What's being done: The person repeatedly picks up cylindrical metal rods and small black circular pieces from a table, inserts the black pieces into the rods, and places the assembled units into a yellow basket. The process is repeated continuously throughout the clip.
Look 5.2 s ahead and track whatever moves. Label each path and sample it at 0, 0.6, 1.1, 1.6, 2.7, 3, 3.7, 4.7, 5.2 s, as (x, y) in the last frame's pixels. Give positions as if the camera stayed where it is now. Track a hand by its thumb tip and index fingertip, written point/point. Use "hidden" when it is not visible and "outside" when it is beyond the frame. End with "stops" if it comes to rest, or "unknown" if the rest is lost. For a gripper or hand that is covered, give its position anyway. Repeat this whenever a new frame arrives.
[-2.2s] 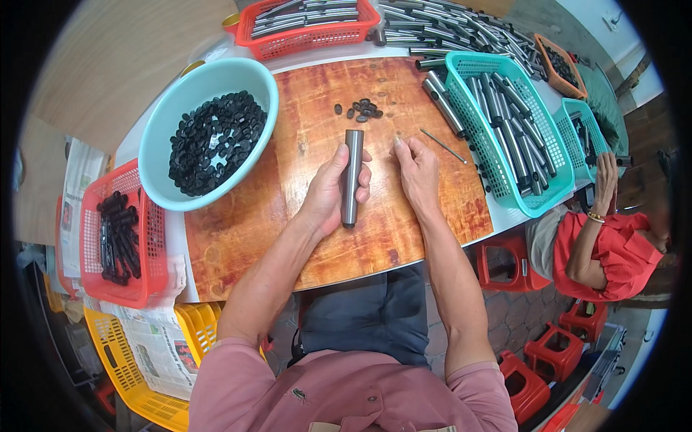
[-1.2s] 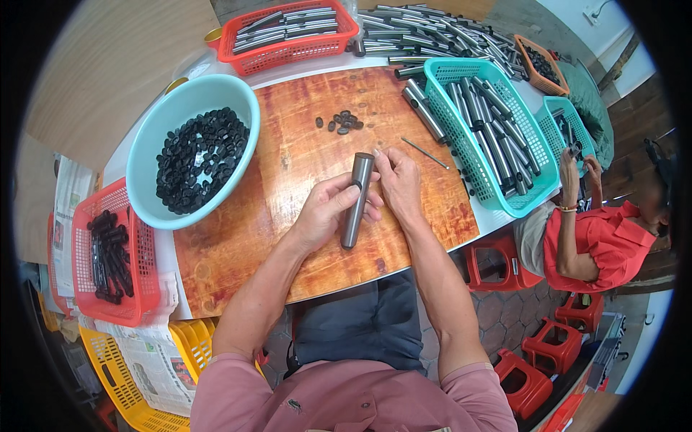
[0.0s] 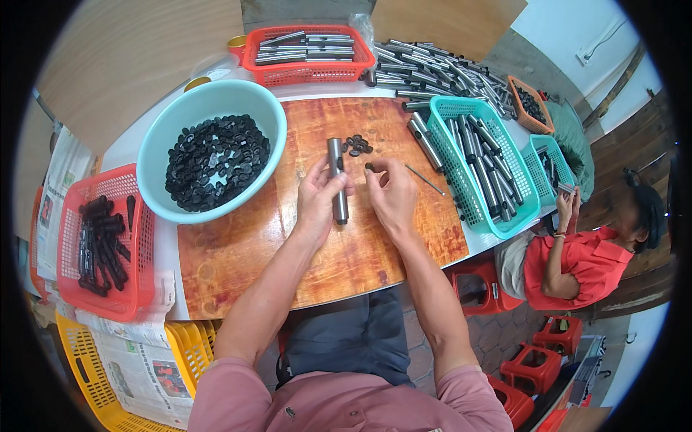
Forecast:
steel tube with side hole: (338, 180) (341, 185) (340, 186) (343, 187) (362, 208) (360, 214) (366, 212) (366, 217) (362, 217)
black oval piece: hidden (359, 147) (374, 176) (374, 175) (375, 191) (374, 200) (378, 197) hidden hidden
left hand: (345, 176)/(336, 156) (344, 174)/(345, 164) (343, 174)/(347, 165) (347, 176)/(351, 168) (370, 200)/(380, 191) (371, 209)/(383, 197) (374, 199)/(384, 193) (378, 207)/(386, 201) (370, 199)/(378, 200)
right hand: (367, 173)/(373, 166) (363, 151)/(363, 140) (381, 173)/(380, 172) (381, 175)/(381, 173) (388, 194)/(385, 181) (385, 205)/(377, 192) (390, 200)/(394, 175) (383, 203)/(383, 183) (377, 206)/(377, 181)

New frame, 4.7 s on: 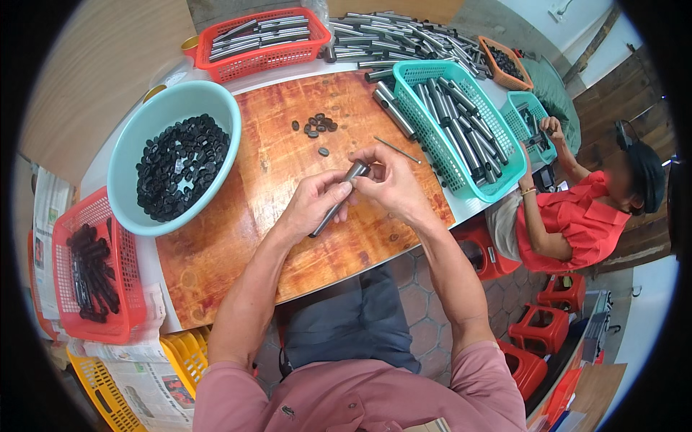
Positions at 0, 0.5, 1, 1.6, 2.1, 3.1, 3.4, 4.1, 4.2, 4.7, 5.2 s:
steel tube with side hole: (338, 198) (334, 199) (331, 200) (343, 201) (328, 180) (325, 202) (329, 204) (326, 209) (325, 209) (330, 213) (331, 212)
left hand: (349, 186)/(358, 178) (339, 179)/(350, 179) (338, 175)/(345, 181) (355, 191)/(359, 194) (333, 185)/(336, 179) (330, 208)/(336, 187) (333, 213)/(340, 191) (331, 217)/(333, 198) (331, 217)/(333, 199) (334, 221)/(335, 204) (336, 221)/(335, 202)
right hand: (354, 181)/(352, 160) (348, 185)/(345, 158) (347, 171)/(341, 155) (364, 176)/(360, 165) (402, 425)/outside (353, 189)/(346, 179) (355, 197)/(349, 186) (326, 161)/(335, 158) (329, 163)/(335, 158) (336, 162)/(341, 163) (338, 164)/(344, 162)

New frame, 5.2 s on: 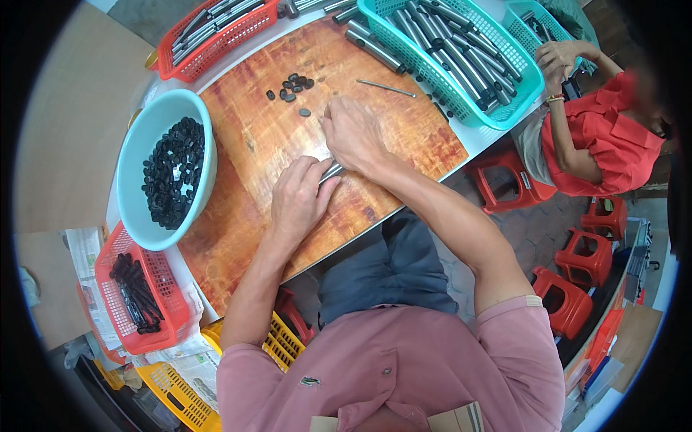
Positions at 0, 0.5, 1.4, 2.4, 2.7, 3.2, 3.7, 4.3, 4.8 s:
steel tube with side hole: (330, 172) (329, 169) (317, 163) (301, 170) (295, 149) (297, 140) (295, 137) (300, 136) (309, 137)
black oval piece: hidden hidden hidden hidden hidden (325, 116) (323, 126) (329, 122) (305, 119)
left hand: (336, 180)/(329, 162) (334, 176)/(326, 161) (321, 170)/(312, 155) (292, 147)/(310, 151) (286, 136)/(298, 123) (287, 127)/(300, 118) (281, 124)/(303, 115) (285, 123)/(306, 115) (297, 123)/(309, 109)
right hand: (326, 120)/(332, 115) (322, 118)/(332, 112) (327, 102)/(338, 104) (331, 103)/(337, 112) (314, 128)/(321, 122) (323, 124)/(328, 116) (326, 130)/(329, 124) (333, 127)/(334, 115) (313, 127)/(312, 111)

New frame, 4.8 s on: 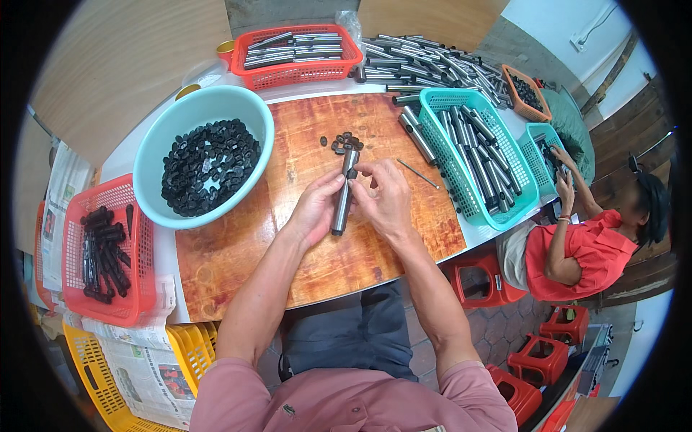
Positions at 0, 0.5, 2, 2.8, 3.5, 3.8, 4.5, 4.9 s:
steel tube with side hole: (345, 191) (344, 193) (359, 206) (353, 215) (348, 221) (353, 226) (356, 226) (352, 206)
left hand: (341, 175)/(353, 167) (344, 176)/(354, 168) (369, 210)/(373, 191) (353, 222)/(359, 205) (352, 228)/(355, 212) (354, 231)/(358, 215) (356, 232)/(359, 217) (347, 212)/(348, 197)
right hand: (355, 183)/(359, 170) (357, 185)/(359, 173) (383, 186)/(378, 180) (381, 216)/(376, 203) (356, 171)/(364, 171) (360, 177)/(367, 172) (362, 176)/(373, 175) (372, 156)/(371, 165)

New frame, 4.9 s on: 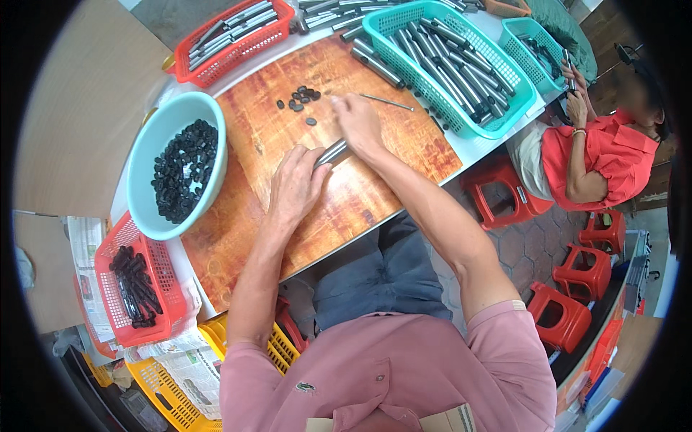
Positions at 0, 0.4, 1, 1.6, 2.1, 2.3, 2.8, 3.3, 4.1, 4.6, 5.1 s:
steel tube with side hole: (325, 159) (285, 149) (288, 155) (294, 150) (296, 145) (298, 143) (299, 144) (303, 147) stops
thin metal pick tool: (386, 102) (386, 102) (386, 102) (386, 102) (385, 103) (388, 105) (378, 107) (336, 115) (319, 126) stops
left hand: (322, 167)/(319, 151) (279, 133)/(292, 135) (286, 137)/(300, 135) (276, 137)/(293, 125) (280, 134)/(295, 128) (283, 133)/(297, 126) (284, 133)/(298, 124) (287, 134)/(302, 123) (289, 133)/(307, 120) (289, 131)/(306, 123) (286, 132)/(301, 123)
right hand: (333, 103)/(338, 111) (330, 111)/(340, 119) (329, 118)/(338, 124) (330, 119)/(339, 126) (386, 100)/(390, 95) (398, 103)/(400, 103) (389, 104)/(392, 103) (343, 109)/(336, 107) (319, 125)/(314, 123) stops

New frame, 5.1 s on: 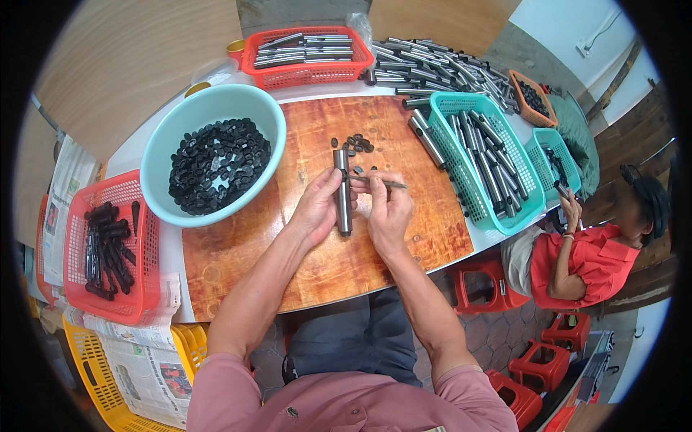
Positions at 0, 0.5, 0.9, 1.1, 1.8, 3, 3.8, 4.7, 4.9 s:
thin metal pick tool: (377, 180) (382, 179) (383, 178) (383, 177) (424, 182) (428, 188) stops
black oval piece: hidden hidden hidden hidden hidden (384, 185) (378, 153) (387, 183) (388, 184)
right hand: (374, 177)/(368, 177) (381, 171)/(375, 172) (380, 172)/(376, 175) (382, 170)/(377, 172) (423, 177)/(428, 175) (387, 187)/(390, 179) (380, 155)/(382, 149) (386, 190)/(391, 179) (388, 189)/(392, 180)

